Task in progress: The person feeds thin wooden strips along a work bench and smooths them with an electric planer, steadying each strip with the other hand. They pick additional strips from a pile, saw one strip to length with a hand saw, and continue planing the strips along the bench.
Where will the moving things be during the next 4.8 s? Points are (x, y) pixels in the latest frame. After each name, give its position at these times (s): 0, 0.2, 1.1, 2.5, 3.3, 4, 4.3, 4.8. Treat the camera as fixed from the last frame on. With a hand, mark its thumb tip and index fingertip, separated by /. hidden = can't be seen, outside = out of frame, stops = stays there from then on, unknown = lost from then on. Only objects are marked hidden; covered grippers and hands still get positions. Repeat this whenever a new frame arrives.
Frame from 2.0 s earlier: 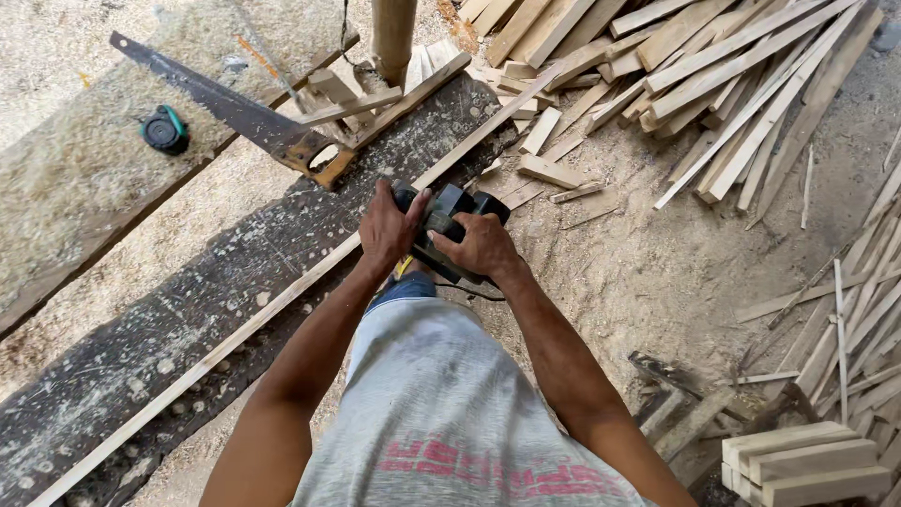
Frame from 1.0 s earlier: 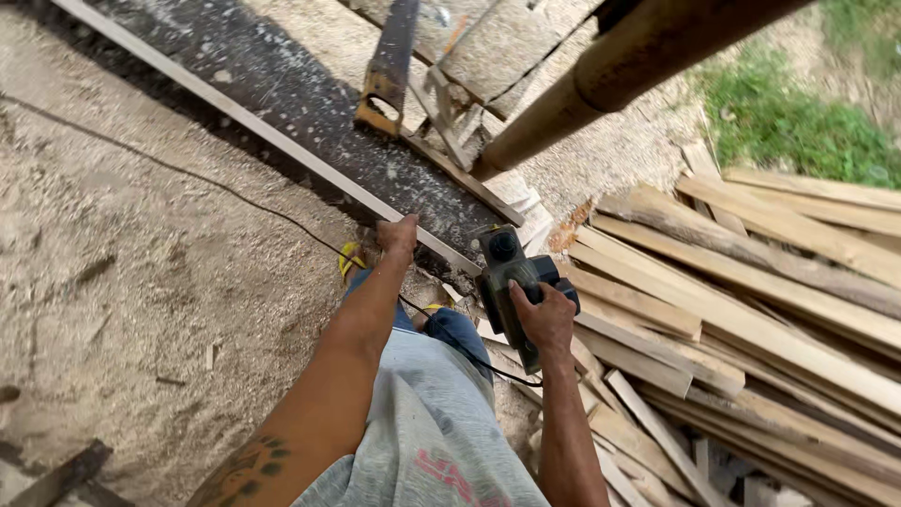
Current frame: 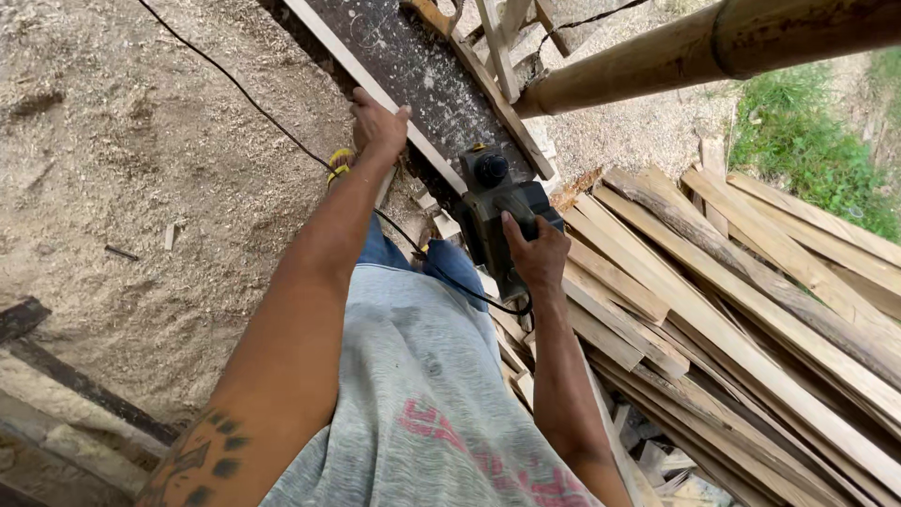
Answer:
dark electric planer: (504, 215) (524, 237) (506, 240) (425, 153) (368, 87) (458, 175) (476, 191) (482, 196)
long thin wooden strip: (377, 96) (406, 132) (396, 121) (338, 64) outside (345, 53) (355, 60) (355, 62)
left hand: (405, 108)/(354, 92) (442, 156)/(396, 106) (421, 141)/(388, 105) (323, 39)/outside outside (397, 98)/(389, 107) (415, 109)/(408, 120) (423, 117)/(416, 129)
right hand: (504, 212)/(518, 226) (524, 238)/(537, 244) (506, 256)/(524, 254) (425, 175)/(445, 176) (368, 106)/(392, 110) (461, 194)/(481, 194) (483, 210)/(499, 209) (490, 216)/(508, 216)

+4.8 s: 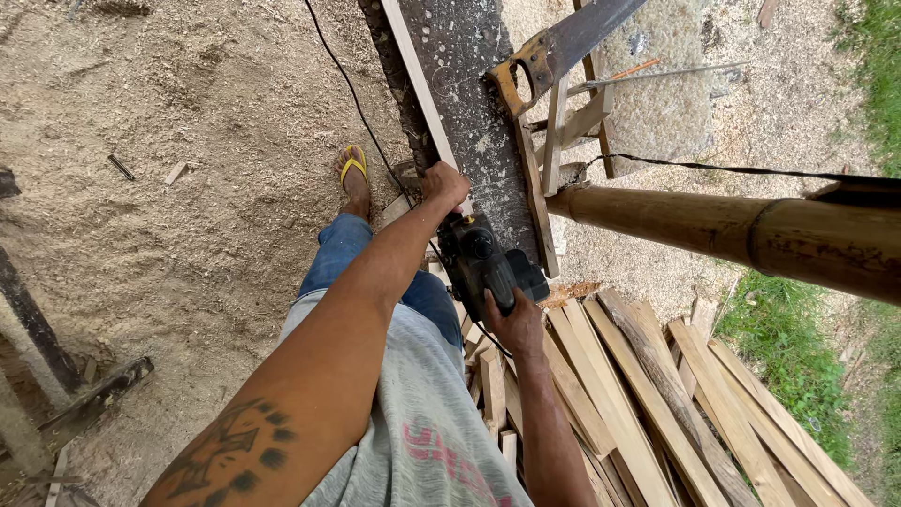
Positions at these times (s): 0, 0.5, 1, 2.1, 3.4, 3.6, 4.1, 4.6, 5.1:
dark electric planer: (487, 270) (491, 275) (501, 281) (496, 293) (458, 197) (452, 175) (431, 118) (404, 42) outside
long thin wooden strip: (427, 107) (433, 110) (436, 107) (440, 170) (408, 75) stops
left hand: (465, 177)/(453, 184) (467, 183)/(458, 186) (474, 184)/(466, 191) (451, 166)/(408, 134) (398, 120)/(384, 102) (396, 118)/(381, 100) (382, 86)/(366, 68) (355, 35)/(341, 16) outside
right hand: (487, 292)/(503, 299) (493, 297)/(505, 305) (506, 308)/(516, 309) (487, 313)/(505, 318) (448, 210)/(468, 216) (442, 187)/(461, 194) (423, 128)/(449, 137) (399, 45)/(422, 59) outside

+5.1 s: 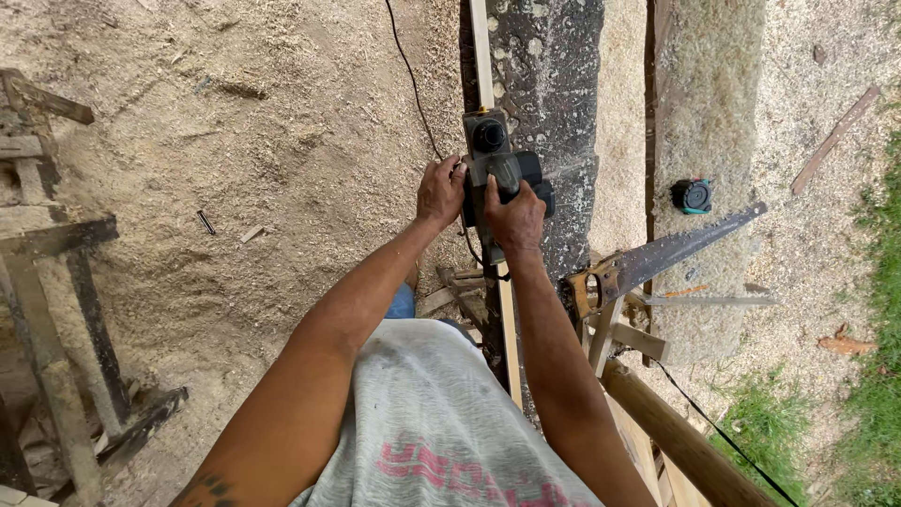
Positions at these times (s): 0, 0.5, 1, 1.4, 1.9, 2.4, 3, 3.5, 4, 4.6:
dark electric planer: (498, 173) (501, 149) (534, 207) (518, 205) (496, 126) (492, 84) outside outside outside outside
left hand: (466, 164)/(457, 154) (465, 138)/(457, 133) (462, 140)/(455, 137) (467, 157)/(465, 158) (457, 117)/(447, 118) (456, 71)/(444, 77) outside outside outside outside
right hand: (490, 179)/(508, 190) (491, 155)/(505, 169) (531, 214)/(542, 232) (514, 218)/(526, 237) (488, 140)/(506, 161) (481, 83)/(498, 103) outside outside outside outside

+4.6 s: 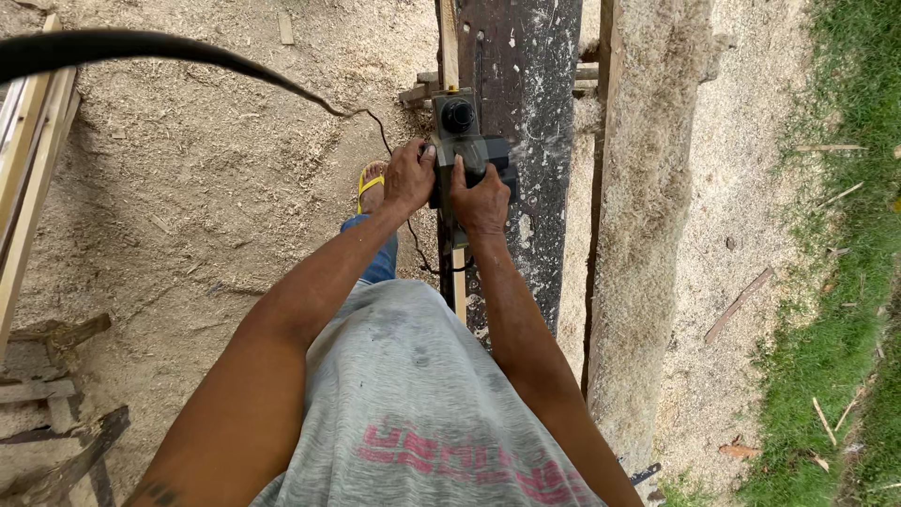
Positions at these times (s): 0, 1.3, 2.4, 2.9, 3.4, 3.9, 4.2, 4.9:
dark electric planer: (467, 155) outside outside outside outside outside outside outside
long thin wooden strip: (459, 265) (459, 265) (459, 265) (459, 265) (459, 480) (463, 462) (466, 466) (465, 438)
left hand: (432, 148)/(423, 142) (420, 15)/(402, 9) (434, 406)/(420, 407) (439, 503)/(420, 503) (474, 492)/(448, 493) (470, 502)/(456, 503) outside/(457, 506) (472, 468)/(455, 450)
right hand: (458, 160)/(477, 172) outside outside outside outside outside outside outside

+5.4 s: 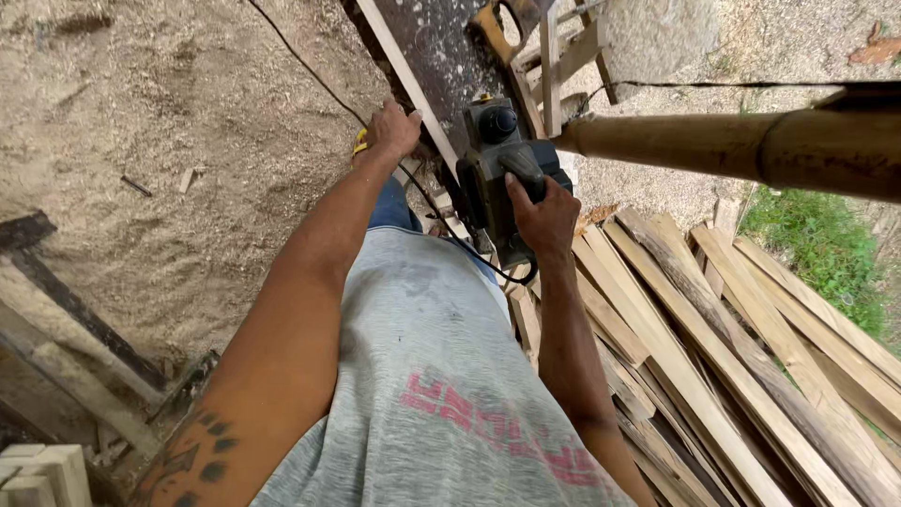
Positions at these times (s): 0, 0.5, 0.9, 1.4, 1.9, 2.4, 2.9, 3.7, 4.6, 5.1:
dark electric planer: (508, 172) (537, 261) (511, 266) (497, 237) (475, 194) (439, 120) (495, 184) (564, 250) (514, 258) (501, 233)
long thin wooden strip: (411, 87) (451, 167) (449, 165) (434, 132) (396, 59) (396, 59) (390, 53) (441, 126) (454, 161) (440, 134)
left hand: (420, 113)/(390, 105) (445, 200)/(445, 155) (430, 198)/(438, 149) (432, 181)/(442, 144) (407, 165)/(412, 115) (350, 46)/(340, 47) (414, 75)/(406, 97) (481, 175)/(476, 192) (459, 170)/(444, 142) (455, 161)/(441, 139)
right hand: (508, 176)/(526, 185) (528, 278)/(542, 274) (507, 286)/(527, 291) (492, 257)/(511, 264) (466, 206)/(487, 210) (431, 135)/(455, 139) (491, 189)/(509, 195) (561, 257)/(570, 269) (508, 277)/(527, 280) (496, 252)/(513, 256)

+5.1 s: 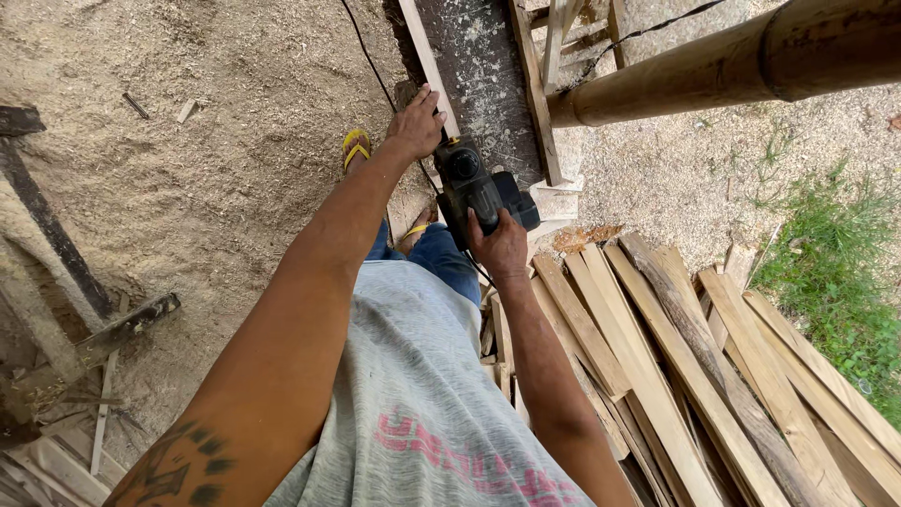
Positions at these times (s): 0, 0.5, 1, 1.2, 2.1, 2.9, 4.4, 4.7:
dark electric planer: (479, 193) (463, 146) (439, 78) (433, 47) outside outside outside outside
long thin wooden strip: (429, 68) (428, 7) stops
left hand: (444, 110)/(435, 88) (415, 77)/(397, 55) (394, 34)/(378, 14) (385, 10)/outside outside outside outside outside
right hand: (470, 212)/(489, 222) (453, 160)/(475, 169) (425, 83)/(451, 95) (420, 58)/(444, 70) outside outside outside outside

